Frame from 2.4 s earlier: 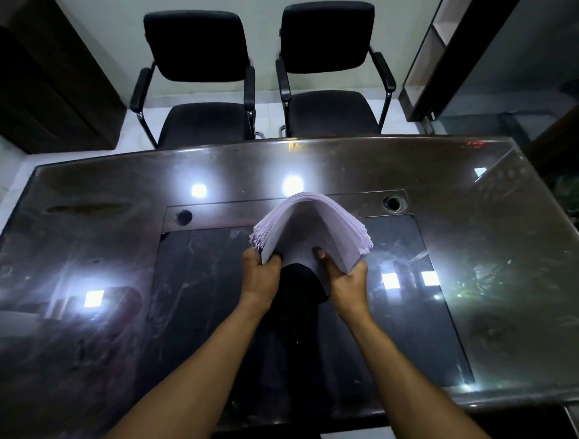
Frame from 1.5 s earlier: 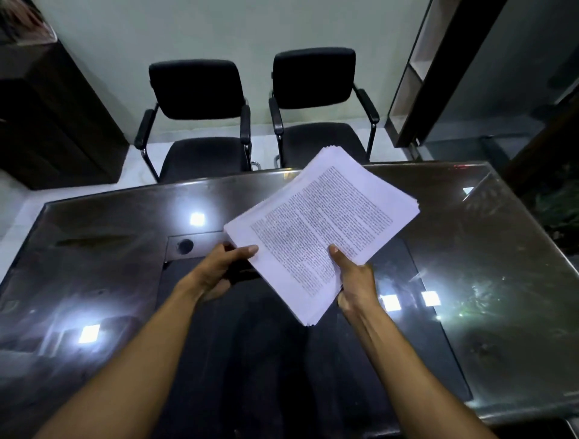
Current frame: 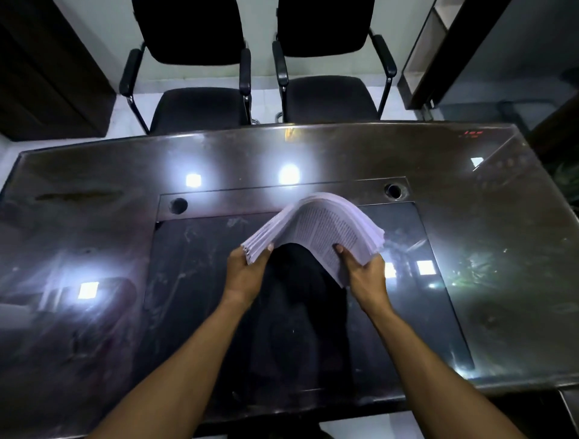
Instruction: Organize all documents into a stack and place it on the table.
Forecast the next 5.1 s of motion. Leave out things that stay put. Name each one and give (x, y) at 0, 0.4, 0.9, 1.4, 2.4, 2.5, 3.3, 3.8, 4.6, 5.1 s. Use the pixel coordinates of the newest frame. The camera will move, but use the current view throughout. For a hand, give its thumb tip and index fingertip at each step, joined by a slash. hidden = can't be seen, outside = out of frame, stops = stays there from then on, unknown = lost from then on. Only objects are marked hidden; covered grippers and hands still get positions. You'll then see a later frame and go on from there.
stack of printed white papers: (315, 223) (311, 224) (305, 225) (308, 220) (286, 228) (293, 241) (309, 220) (304, 213) (330, 161) (314, 205)
left hand: (270, 245)/(272, 237) (271, 249)/(273, 242) (268, 252)/(264, 244) (235, 210)/(240, 209) (252, 222)/(258, 212) (263, 238)/(266, 230) (272, 236)/(281, 223) (270, 240)/(277, 239) (249, 193)/(259, 179) (273, 233)/(273, 221)
right hand: (339, 246)/(343, 246) (335, 251)/(339, 245) (332, 254)/(338, 262) (347, 246)/(348, 228) (336, 217)/(323, 222) (320, 228)/(316, 223) (327, 230)/(329, 233) (320, 233)/(323, 244) (339, 194)/(342, 179) (328, 227)/(329, 221)

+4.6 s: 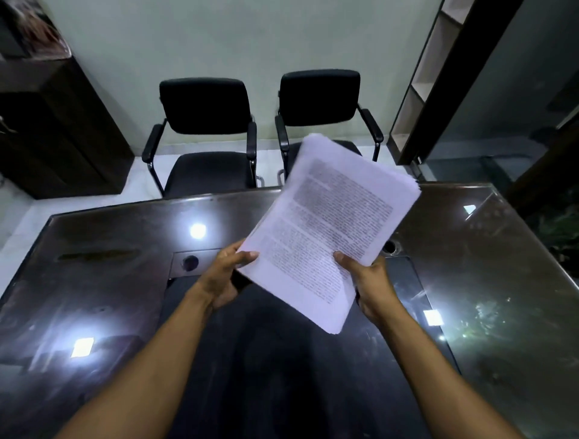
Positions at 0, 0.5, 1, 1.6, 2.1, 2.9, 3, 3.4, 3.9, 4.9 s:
stack of printed white papers: (327, 228) (315, 265) (301, 296) (312, 274) (312, 275) (313, 269) (311, 269) (312, 271) (322, 251) (308, 251)
left hand: (259, 256)/(266, 243) (279, 291)/(278, 279) (257, 302)/(255, 290) (276, 300)/(277, 282) (276, 299)/(279, 290) (276, 293)/(273, 293) (275, 296)/(272, 291) (274, 296)/(271, 294) (255, 238)/(253, 238) (279, 241)/(279, 234)
right hand: (337, 256)/(339, 243) (328, 285)/(329, 279) (355, 286)/(347, 289) (339, 295)/(342, 298) (340, 296)/(346, 307) (346, 291)/(357, 307) (344, 292)/(353, 306) (346, 290)/(354, 304) (361, 266)/(362, 254) (356, 247)/(346, 244)

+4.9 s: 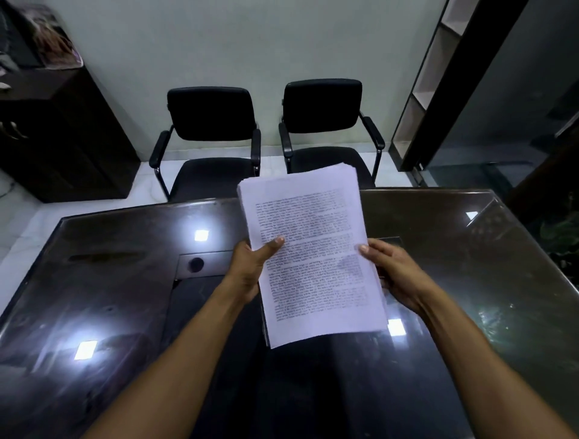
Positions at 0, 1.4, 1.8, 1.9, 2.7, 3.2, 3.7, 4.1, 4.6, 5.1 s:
stack of printed white papers: (311, 253) (317, 279) (318, 280) (318, 279) (321, 274) (324, 282) (322, 292) (315, 328) stops
left hand: (283, 243)/(283, 235) (293, 278)/(292, 272) (294, 287)/(299, 279) (294, 289)/(299, 282) (298, 275)/(294, 268) (294, 286)/(295, 280) (295, 300)/(292, 292) (295, 339)/(288, 326) (287, 334)/(278, 322) (287, 318)/(263, 304)
right hand: (357, 249)/(348, 246) (337, 289)/(340, 292) (336, 291)/(345, 298) (336, 291)/(343, 300) (351, 262)/(345, 254) (359, 280)/(351, 272) (354, 292)/(347, 286) (348, 333)/(352, 325) (349, 396)/(336, 349) (345, 332)/(359, 308)

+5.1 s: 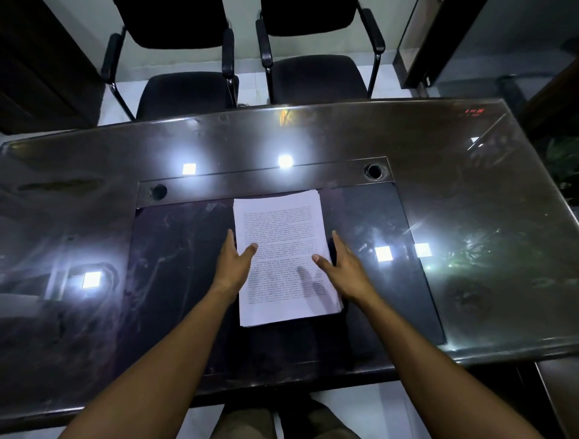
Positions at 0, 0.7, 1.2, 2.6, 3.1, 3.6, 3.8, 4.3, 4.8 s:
left hand: (254, 244)/(230, 230) (281, 238)/(271, 211) (280, 241)/(269, 215) (277, 236)/(266, 211) (280, 254)/(269, 228) (278, 257)/(269, 231) (278, 256)/(269, 230) (263, 294)/(257, 263) (271, 286)/(259, 258)
right hand: (314, 256)/(333, 232) (290, 225)/(289, 202) (291, 221)/(302, 197) (290, 226)/(302, 203) (292, 227)/(303, 203) (320, 294)/(339, 271) (309, 262)/(325, 238) (293, 249)/(303, 223) (293, 249)/(303, 224)

